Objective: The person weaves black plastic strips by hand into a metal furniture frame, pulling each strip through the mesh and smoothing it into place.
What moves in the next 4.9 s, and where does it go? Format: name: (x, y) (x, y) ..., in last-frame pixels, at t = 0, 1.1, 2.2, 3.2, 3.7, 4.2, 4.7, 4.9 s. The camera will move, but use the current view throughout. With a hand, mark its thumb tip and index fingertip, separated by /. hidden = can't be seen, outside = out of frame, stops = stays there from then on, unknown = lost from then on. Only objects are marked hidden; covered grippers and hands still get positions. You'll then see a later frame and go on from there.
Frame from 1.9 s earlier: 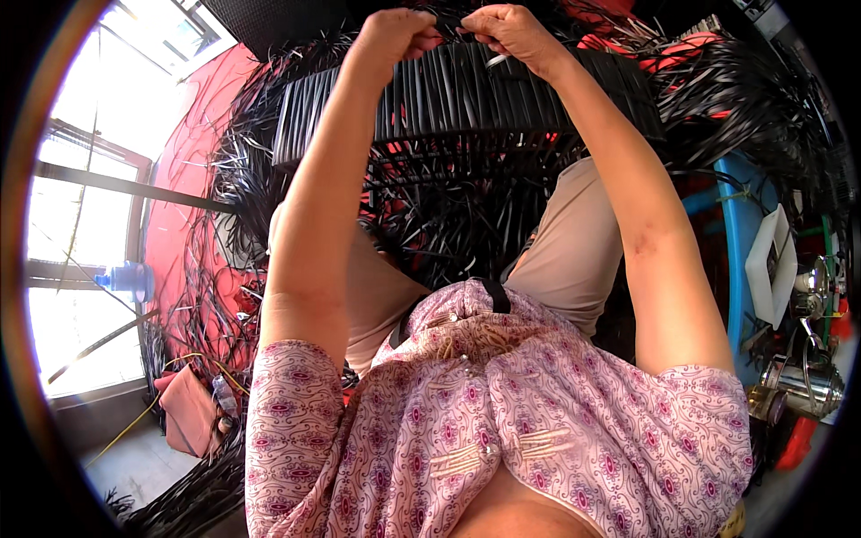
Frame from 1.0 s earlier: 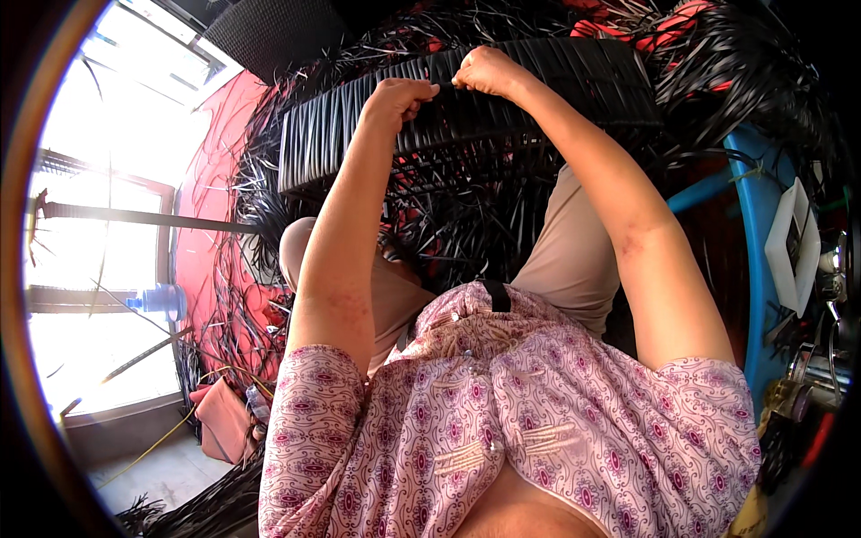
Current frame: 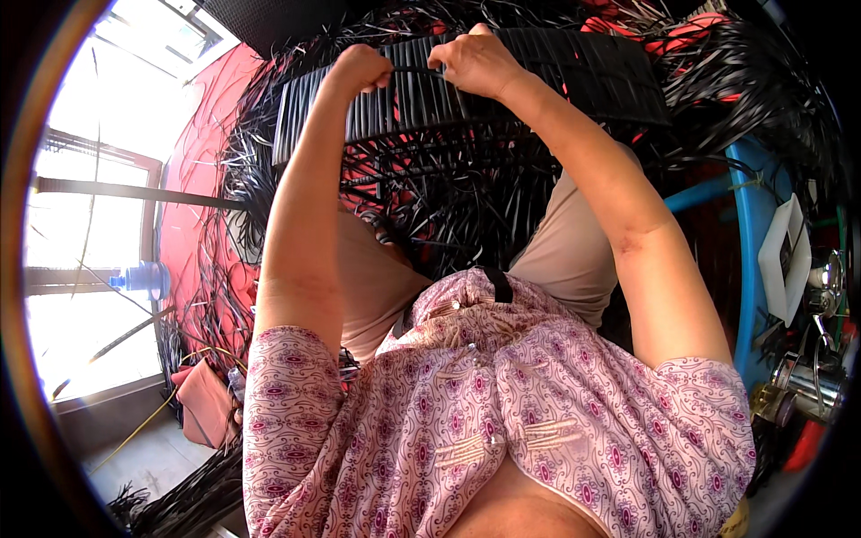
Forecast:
black plastic weaving strip: (412, 70) (403, 66) (414, 29) (440, 53) (434, 64) (427, 78) (419, 76) (413, 72)
left hand: (389, 66)/(382, 81) (352, 70)/(349, 79) (398, 20)/(402, 30) (430, 81)/(414, 92) (426, 79)/(419, 84) (421, 82)/(421, 78) (411, 77)/(411, 84) (398, 72)/(398, 80)
right hand: (448, 66)/(435, 60) (459, 56)/(460, 51) (427, 25)/(424, 35) (430, 39)/(431, 46) (438, 60)/(450, 66) (435, 80)/(441, 78) (432, 75)/(432, 66) (434, 71)/(419, 54)

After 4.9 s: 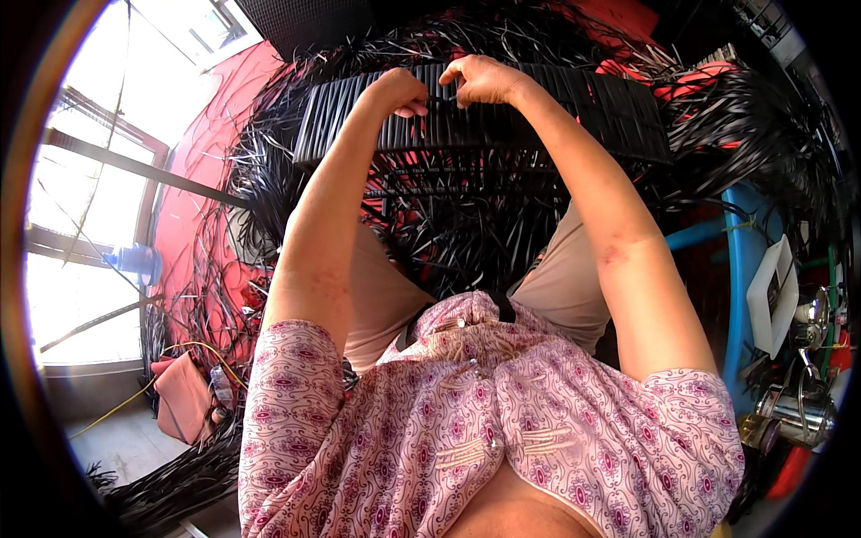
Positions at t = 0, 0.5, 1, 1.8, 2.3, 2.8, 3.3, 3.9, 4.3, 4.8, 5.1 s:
black plastic weaving strip: (439, 98) (400, 67) (408, 52) (458, 85) (456, 83) (446, 80) (424, 94) (421, 101) (419, 101) (383, 81) (380, 73)
left hand: (423, 96)/(422, 104) (372, 64)/(367, 74) (394, 38)/(384, 48) (411, 96)/(413, 97) (425, 96)/(410, 102) (417, 97)/(409, 100) (414, 94)/(415, 99) (414, 98)/(416, 100) (413, 95)/(411, 103) (355, 67)/(350, 79) (334, 25)/(327, 39)
right hand: (460, 99)/(446, 81) (427, 70)/(422, 67) (416, 34)/(416, 47) (453, 52)/(447, 61) (449, 59)/(447, 68) (440, 72)/(441, 77) (429, 92)/(436, 92) (429, 99)/(437, 92) (424, 100)/(435, 94) (419, 77)/(408, 72) (359, 29)/(354, 40)

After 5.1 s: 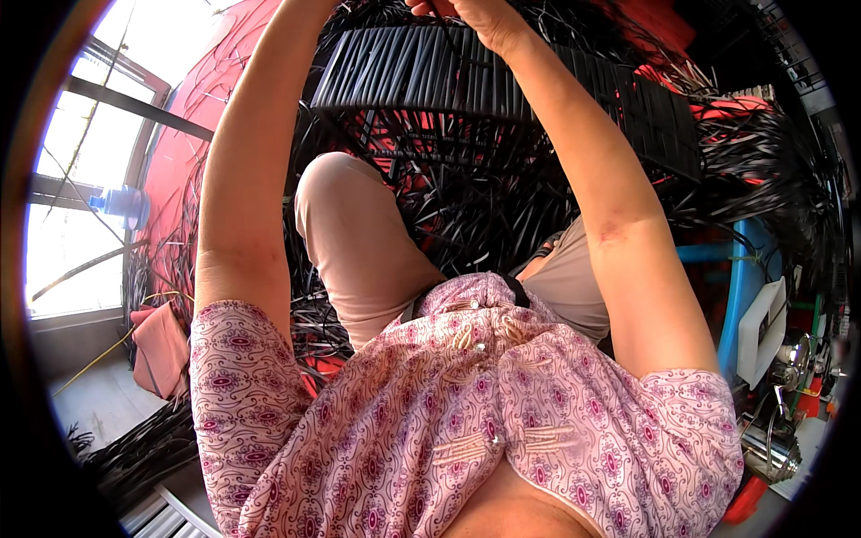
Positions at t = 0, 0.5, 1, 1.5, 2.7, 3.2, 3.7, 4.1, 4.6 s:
black plastic weaving strip: (441, 27) (488, 30) (496, 46) (495, 48) (438, 60) (434, 56) (436, 57) (435, 56) (418, 54)
left hand: outside outside (420, 42)/(423, 46) (442, 61)/(434, 65) (412, 64)/(409, 63) (423, 63)/(423, 54) (421, 58)/(427, 58) (422, 57)/(424, 63) (404, 45)/(398, 55)
right hand: outside outside (512, 5)/(512, 15) (521, 12)/(516, 22) (452, 55)/(462, 54) (450, 57)/(456, 50) (442, 58)/(452, 56) (441, 57)/(454, 58) (434, 58)/(432, 49)

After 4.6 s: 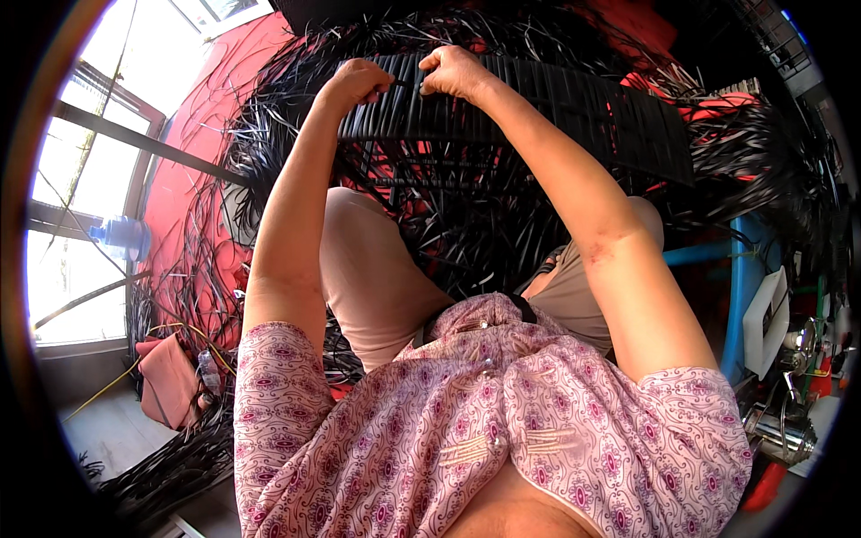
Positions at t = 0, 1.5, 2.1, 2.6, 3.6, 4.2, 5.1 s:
black plastic weaving strip: (406, 85) (372, 80) (361, 80) (368, 59) (423, 82) (415, 79) (396, 86)
left hand: (392, 77)/(387, 87) (334, 74)/(330, 82) (304, 66)/(302, 75) (333, 35)/(326, 50) (384, 74)/(385, 80) (390, 92)/(384, 92) (384, 90)/(387, 94)
right hand: (423, 89)/(420, 79) (429, 79)/(418, 72) (400, 78)/(402, 73) (353, 41)/(352, 58) (401, 50)/(399, 57) (402, 68)/(404, 74) (402, 90)/(411, 87)

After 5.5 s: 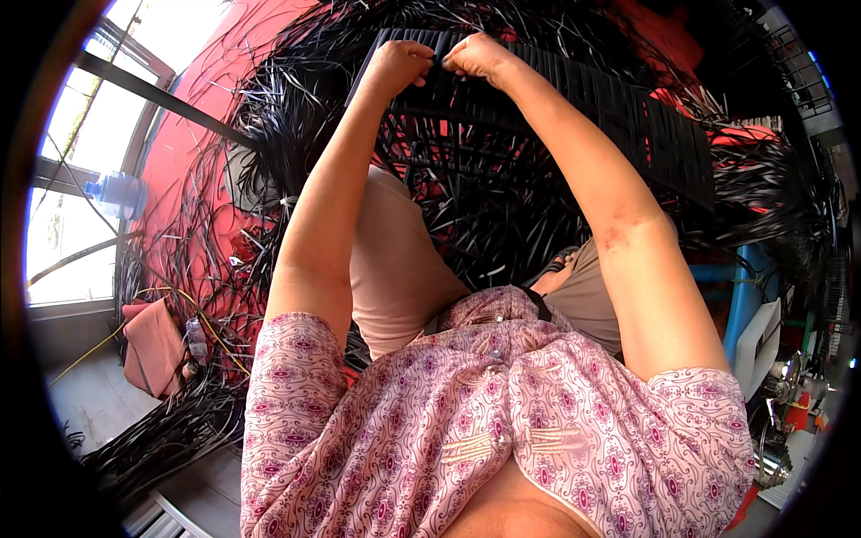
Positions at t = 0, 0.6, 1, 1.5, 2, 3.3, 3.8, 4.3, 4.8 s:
black plastic weaving strip: (439, 61) (441, 66) (441, 67) (444, 66) (441, 70) (387, 21) (424, 26) (449, 49) (421, 49)
left hand: (427, 62)/(431, 59) (433, 69)/(433, 64) (429, 71)/(435, 64) (431, 71)/(437, 64) (433, 67)/(432, 71) outside/(366, 3) (404, 7)/(407, 15) (410, 57)/(399, 58) (398, 67)/(395, 64)
right hand: (441, 65)/(439, 66) (452, 69)/(443, 67) (453, 70)/(444, 70) (454, 66)/(454, 71) (444, 72)/(444, 71) outside/(395, 15) (436, 15)/(433, 29) (437, 28)/(433, 35) (426, 45)/(425, 51)

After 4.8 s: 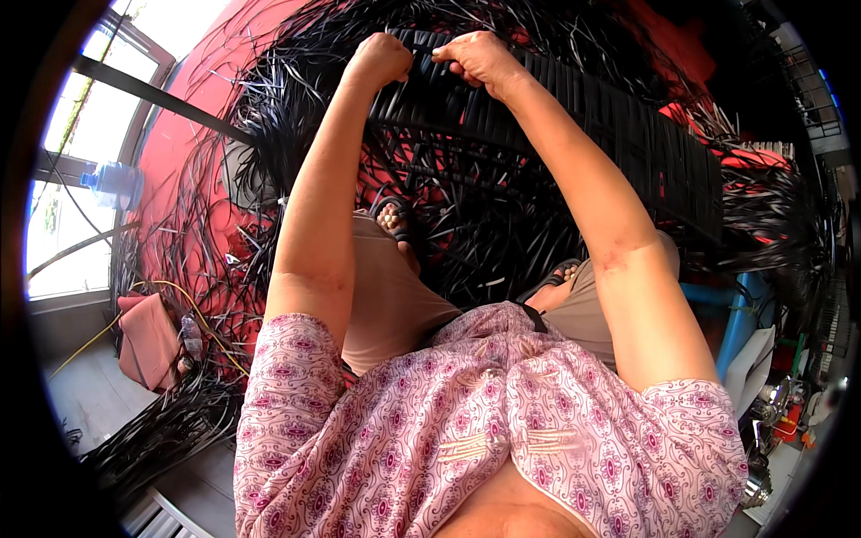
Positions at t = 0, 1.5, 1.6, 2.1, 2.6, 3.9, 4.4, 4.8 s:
black plastic weaving strip: (430, 56) (401, 60) (389, 56) (369, 43) (402, 44) (374, 47) (325, 65) (326, 56)
left hand: (404, 72)/(401, 68) (383, 49)/(381, 54) (371, 43)/(369, 51) (330, 10)/(332, 21) (392, 65)/(373, 66) (365, 52)/(366, 59) (282, 68)/(285, 73) (381, 51)/(379, 72)
right hand: (436, 52)/(435, 59) (423, 50)/(427, 38) (410, 56)/(410, 37) (356, 23)/(351, 31) (387, 30)/(390, 31) (377, 60)/(392, 54) (383, 128)/(390, 86) (390, 126)/(389, 83)

